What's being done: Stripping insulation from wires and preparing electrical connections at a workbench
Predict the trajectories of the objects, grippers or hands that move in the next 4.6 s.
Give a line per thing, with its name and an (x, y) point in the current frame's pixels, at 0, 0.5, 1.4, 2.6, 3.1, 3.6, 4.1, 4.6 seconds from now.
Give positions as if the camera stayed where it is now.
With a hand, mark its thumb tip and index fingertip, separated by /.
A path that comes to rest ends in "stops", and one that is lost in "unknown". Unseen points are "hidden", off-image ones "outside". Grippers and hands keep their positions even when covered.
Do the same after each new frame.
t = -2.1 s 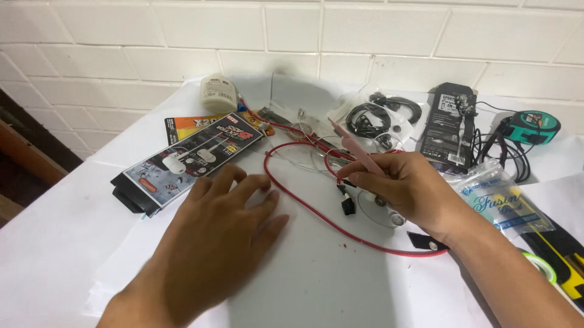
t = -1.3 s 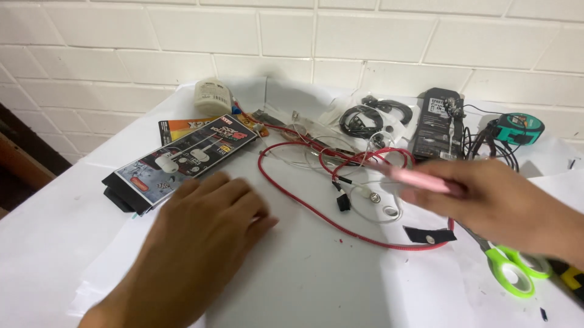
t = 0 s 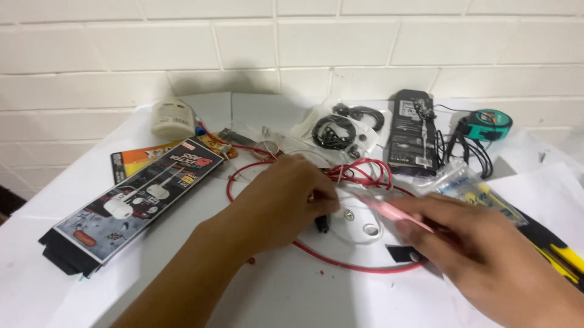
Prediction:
pink craft knife: (394, 212) (345, 201) (296, 162) (299, 157) (304, 158) (302, 171) (315, 179) (318, 176)
white wired earphones with silver earbuds: (349, 214) (326, 194) hidden (301, 171) (301, 173) (302, 178) (302, 158) hidden
left hand: (337, 207)/(320, 218) (325, 181)/(318, 217) (287, 169)/(292, 190) (290, 159)/(306, 169) (300, 148)/(313, 159) (303, 146)/(300, 173) (298, 155)/(305, 157) (299, 151)/(295, 165)
right hand: (399, 222)/(375, 205) (349, 215)/(332, 187) (315, 180)/(299, 153) (313, 169)/(302, 149) (314, 167)/(302, 148) (305, 177)/(292, 153) (304, 176)/(295, 154) (309, 179)/(300, 153)

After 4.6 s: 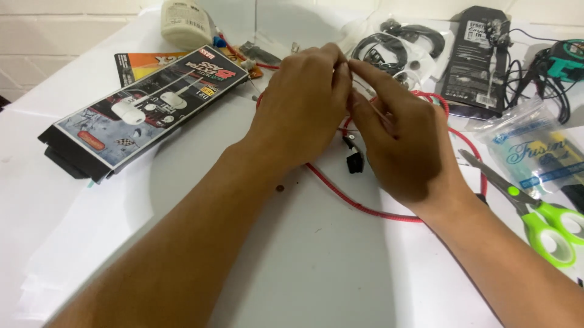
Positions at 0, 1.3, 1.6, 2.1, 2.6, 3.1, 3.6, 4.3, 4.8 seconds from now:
pink craft knife: (367, 95) (374, 100) (377, 98) (378, 93) (373, 69) (368, 70) (370, 71) (376, 73) (366, 75)
red test lead cable: (338, 193) (338, 193) (338, 193) (338, 193) (325, 213) (331, 213) (333, 211) (343, 199) (341, 203)
white wired earphones with silver earbuds: hidden (355, 77) (358, 77) (359, 74) (352, 69) (356, 73) (351, 72) (352, 48) (354, 58)
left hand: (345, 63)/(336, 84) (344, 67)/(334, 95) (344, 69)/(335, 95) (346, 65)/(349, 78) (352, 79)/(358, 62) (351, 75)/(360, 75) (358, 89)/(351, 88) (349, 72)/(359, 76) (351, 83)/(358, 103)
right hand: (357, 97)/(347, 65) (362, 89)/(351, 67) (364, 87)/(350, 67) (366, 83)/(357, 58) (373, 70)/(362, 53) (371, 73)/(355, 56) (368, 72)/(353, 53) (373, 73)/(362, 48) (371, 77)/(357, 56)

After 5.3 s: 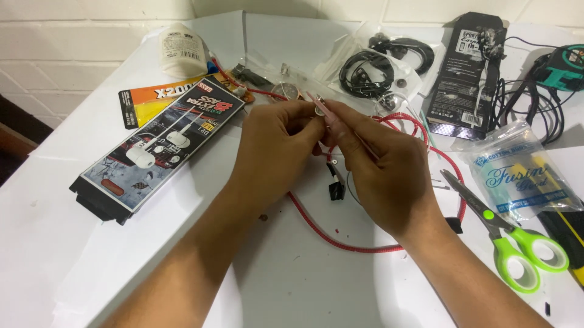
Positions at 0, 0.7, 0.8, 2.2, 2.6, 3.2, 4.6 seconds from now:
red test lead cable: (316, 229) (313, 229) (313, 228) (321, 220) (317, 218) (319, 214) (323, 213)
white wired earphones with silver earbuds: (320, 108) (321, 103) (314, 104) (317, 120) (313, 119) (312, 115) (317, 118)
left hand: (319, 123)/(331, 137) (323, 117)/(332, 115) (322, 117)/(333, 91) (309, 98)/(315, 88) (306, 95)/(314, 99) (309, 114)/(321, 104) (309, 118)/(323, 112)

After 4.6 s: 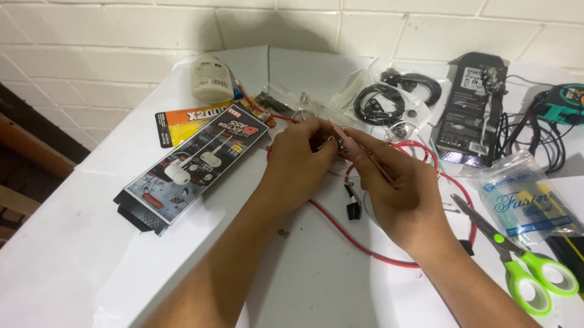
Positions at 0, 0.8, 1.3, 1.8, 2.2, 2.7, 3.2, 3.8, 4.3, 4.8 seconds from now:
left hand: (331, 143)/(343, 137) (333, 145)/(343, 142) (333, 144)/(343, 143) (333, 144)/(344, 144) (331, 145)/(340, 143) (333, 145)/(342, 142) (332, 144)/(342, 142) (333, 144)/(344, 140) (332, 144)/(342, 142) (331, 145)/(337, 147)

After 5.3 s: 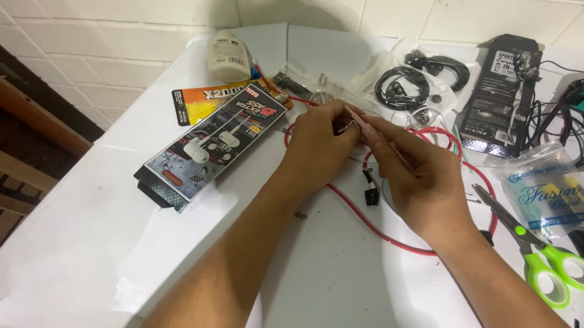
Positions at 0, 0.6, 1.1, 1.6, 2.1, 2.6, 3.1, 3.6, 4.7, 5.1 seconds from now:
white wired earphones with silver earbuds: (350, 124) (350, 124) (349, 124) (349, 124) (350, 124) (349, 124) (349, 124) (348, 125) (349, 124) (359, 140)

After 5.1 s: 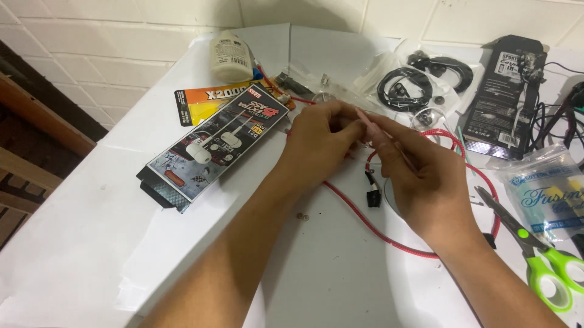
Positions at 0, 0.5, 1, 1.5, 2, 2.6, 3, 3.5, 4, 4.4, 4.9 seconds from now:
pink craft knife: (377, 132) (377, 134) (375, 132) (373, 132) (371, 131) (372, 133) (371, 132) (370, 134) (373, 139) stops
left hand: (364, 126)/(370, 125) (354, 127)/(369, 129) (357, 127)/(371, 127) (357, 127)/(373, 124) (354, 128)/(371, 118) (356, 129)/(373, 120) (356, 129)/(373, 120) (355, 131)/(373, 121) (358, 132)/(373, 129) (362, 133)/(370, 139) (359, 133)/(372, 135)
right hand: (378, 135)/(365, 117) (378, 135)/(362, 114) (376, 136)/(365, 118) (373, 137)/(359, 117) (373, 138)/(362, 119) (375, 140)/(364, 126) (375, 141)/(364, 124) (374, 141)/(363, 125) (374, 145)/(363, 122) (380, 149)/(365, 124) (378, 145)/(365, 122)

